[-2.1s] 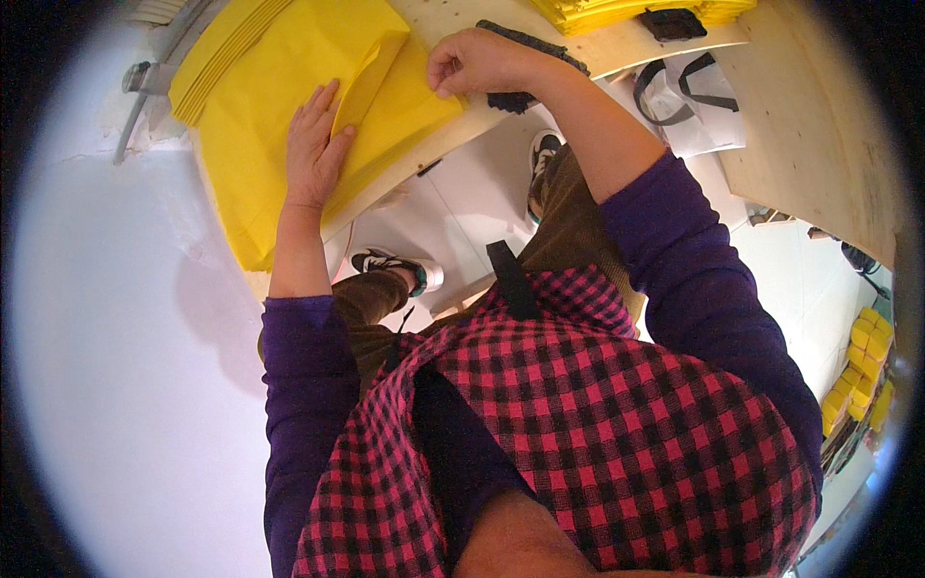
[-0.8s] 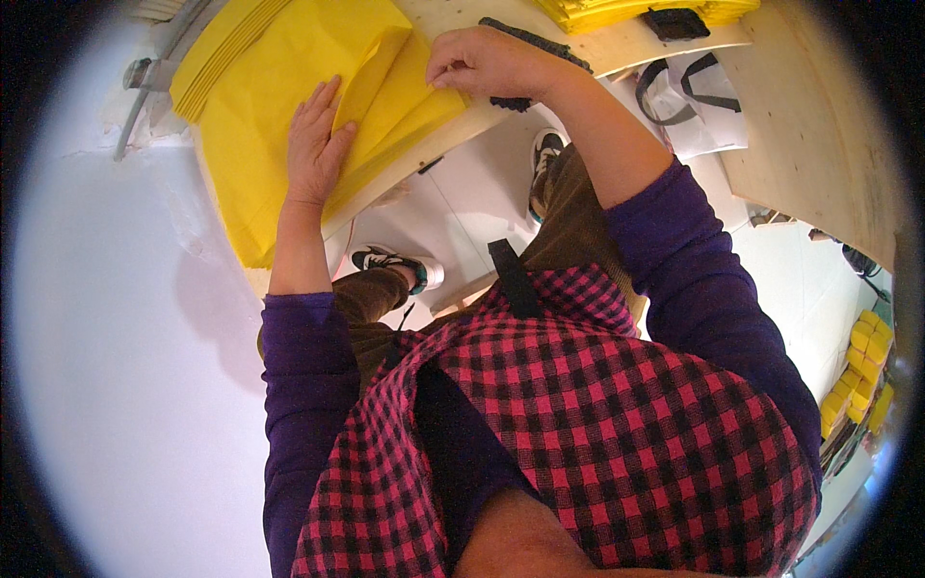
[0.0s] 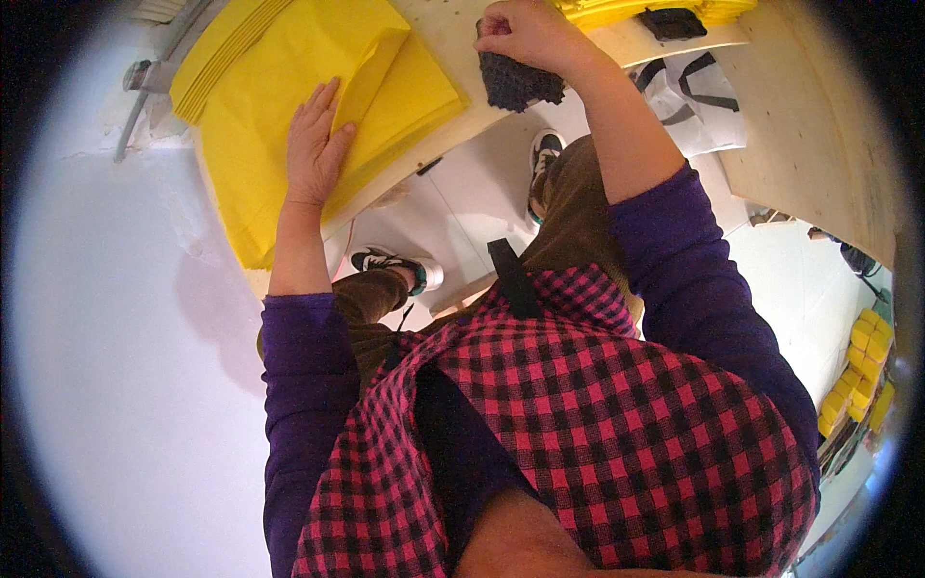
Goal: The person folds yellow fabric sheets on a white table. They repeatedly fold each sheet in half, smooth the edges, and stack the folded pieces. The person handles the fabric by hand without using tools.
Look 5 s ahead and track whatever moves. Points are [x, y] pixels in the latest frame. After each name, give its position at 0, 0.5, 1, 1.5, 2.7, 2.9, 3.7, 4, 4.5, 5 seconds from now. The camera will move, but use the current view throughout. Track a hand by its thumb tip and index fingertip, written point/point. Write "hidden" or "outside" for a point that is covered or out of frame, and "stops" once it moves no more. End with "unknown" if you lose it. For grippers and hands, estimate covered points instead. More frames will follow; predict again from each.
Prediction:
left hand: [351, 127]/[341, 87] [351, 126]/[343, 88] [352, 126]/[344, 87] [353, 126]/[349, 87] [352, 129]/[347, 88] [354, 129]/[351, 87] [376, 143]/[355, 85] [374, 142]/[354, 87] [354, 135]/[355, 86] [354, 134]/[354, 86]
right hand: [482, 44]/[490, 34] [500, 50]/[503, 44] [441, 90]/[436, 75] [425, 75]/[423, 63] [445, 95]/[439, 84] [435, 88]/[436, 78] [397, 72]/[401, 56] [392, 69]/[394, 59] [447, 99]/[440, 82] [437, 89]/[435, 80]

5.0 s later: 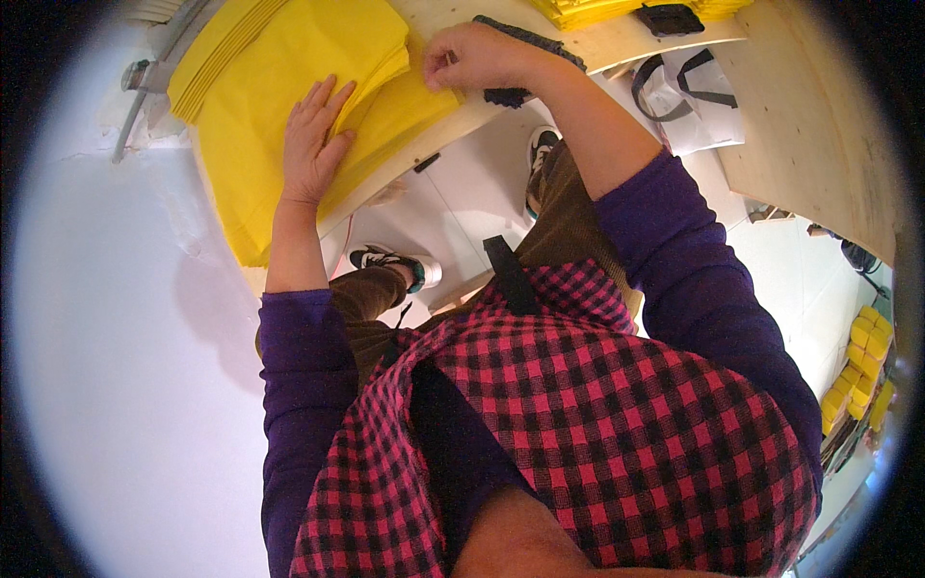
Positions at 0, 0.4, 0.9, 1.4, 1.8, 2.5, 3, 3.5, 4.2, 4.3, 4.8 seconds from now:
right hand: [433, 86]/[431, 76] [411, 73]/[415, 59] [399, 53]/[402, 42] [439, 98]/[433, 82] [431, 90]/[433, 80] [434, 92]/[434, 84] [438, 100]/[430, 84] [436, 92]/[437, 80] [490, 67]/[501, 46] [492, 65]/[508, 50] [457, 68]/[458, 57]

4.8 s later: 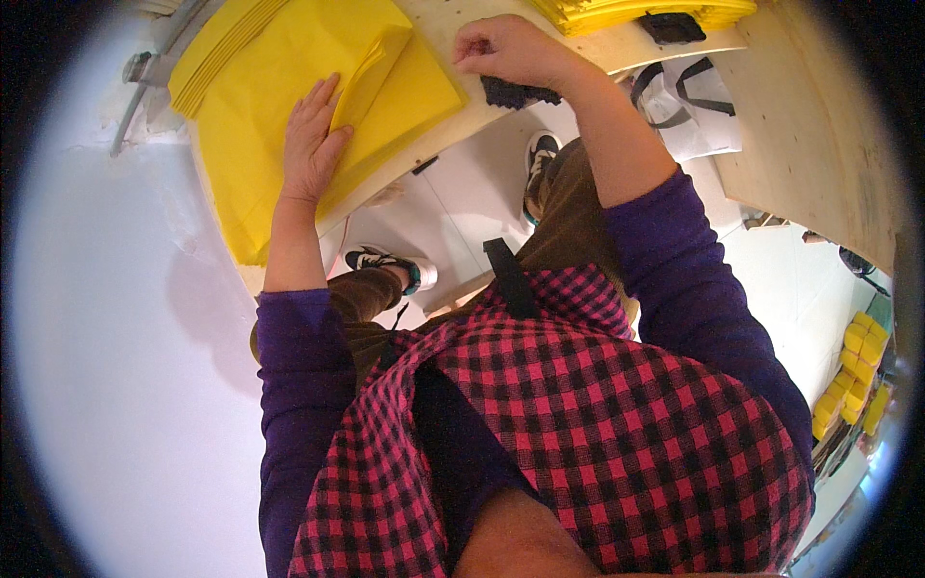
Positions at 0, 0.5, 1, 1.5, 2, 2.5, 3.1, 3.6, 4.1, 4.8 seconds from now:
right hand: [461, 70]/[462, 59] [435, 92]/[435, 79] [426, 81]/[431, 71] [425, 79]/[427, 69] [423, 78]/[425, 70] [399, 62]/[401, 51] [420, 52]/[396, 0] [412, 68]/[386, 55] [430, 61]/[395, 53] [427, 64]/[395, 52]

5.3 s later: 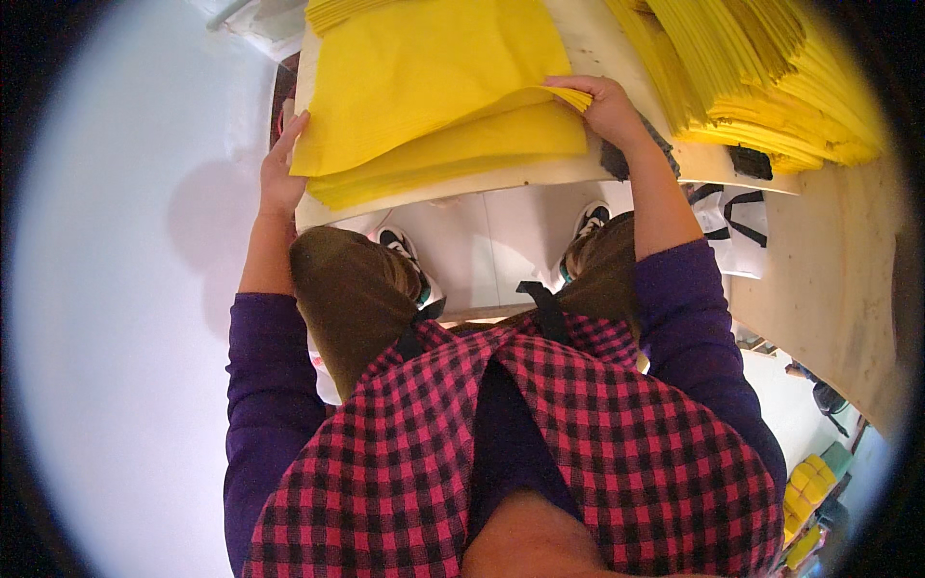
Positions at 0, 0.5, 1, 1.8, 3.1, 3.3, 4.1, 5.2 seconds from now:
left hand: [315, 145]/[306, 115] [325, 143]/[330, 128] [320, 141]/[326, 125] [325, 149]/[334, 131] [332, 132]/[334, 120] [330, 129]/[334, 120] [309, 120]/[312, 110] [318, 118]/[322, 134]
right hand: [565, 104]/[545, 83] [569, 105]/[554, 91] [568, 101]/[553, 83] [566, 101]/[554, 86] [562, 68]/[570, 63] [563, 72]/[572, 71] [553, 55]/[557, 53] [550, 65]/[571, 75]

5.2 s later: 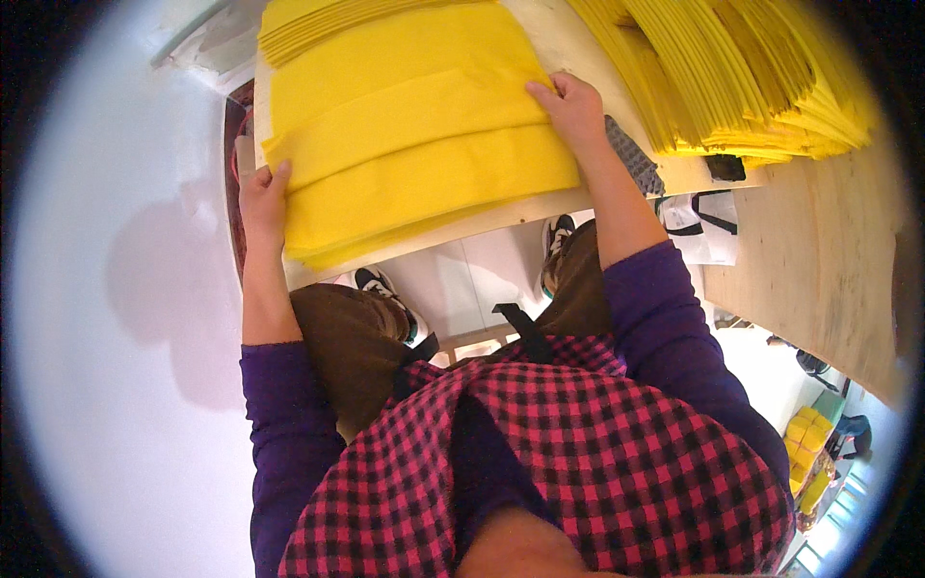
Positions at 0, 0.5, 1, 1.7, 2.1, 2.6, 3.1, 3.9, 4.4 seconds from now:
batch of yellow fabric sheets: [403, 94] [403, 95] [398, 91] [398, 91] [395, 89] [401, 85] [413, 89] [415, 77] [404, 82]
left hand: [283, 161]/[288, 178] [291, 159]/[291, 176] [293, 155]/[287, 159] [290, 156]/[288, 158] [423, 128]/[412, 91] [343, 145]/[303, 125] unknown
right hand: [529, 86]/[549, 95] [533, 89]/[551, 77] [457, 78]/[472, 41] unknown

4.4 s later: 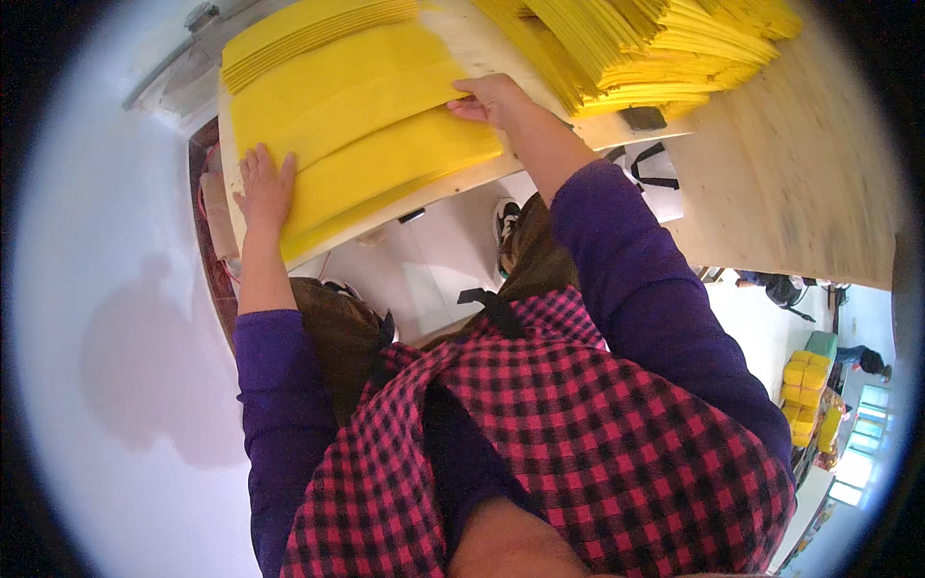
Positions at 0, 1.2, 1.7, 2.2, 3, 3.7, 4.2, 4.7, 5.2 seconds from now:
batch of yellow fabric sheets: [344, 97] [364, 118] [361, 114] [355, 109] [347, 90] [356, 104] stops
left hand: [290, 159]/[255, 147] [242, 176]/[248, 171] [252, 133]/[257, 133] [245, 134]/[250, 130] [238, 139]/[240, 135] [239, 168]/[242, 159] [248, 107]/[244, 93] [370, 129]/[343, 90] [371, 140]/[349, 113]
right hand: [453, 78]/[453, 86] [475, 98]/[476, 110] [450, 67]/[458, 72] [449, 57]/[462, 56] [450, 43]/[444, 39] [467, 74]/[464, 77] [465, 77]/[462, 77] [467, 74]/[464, 77] [476, 85]/[465, 84]

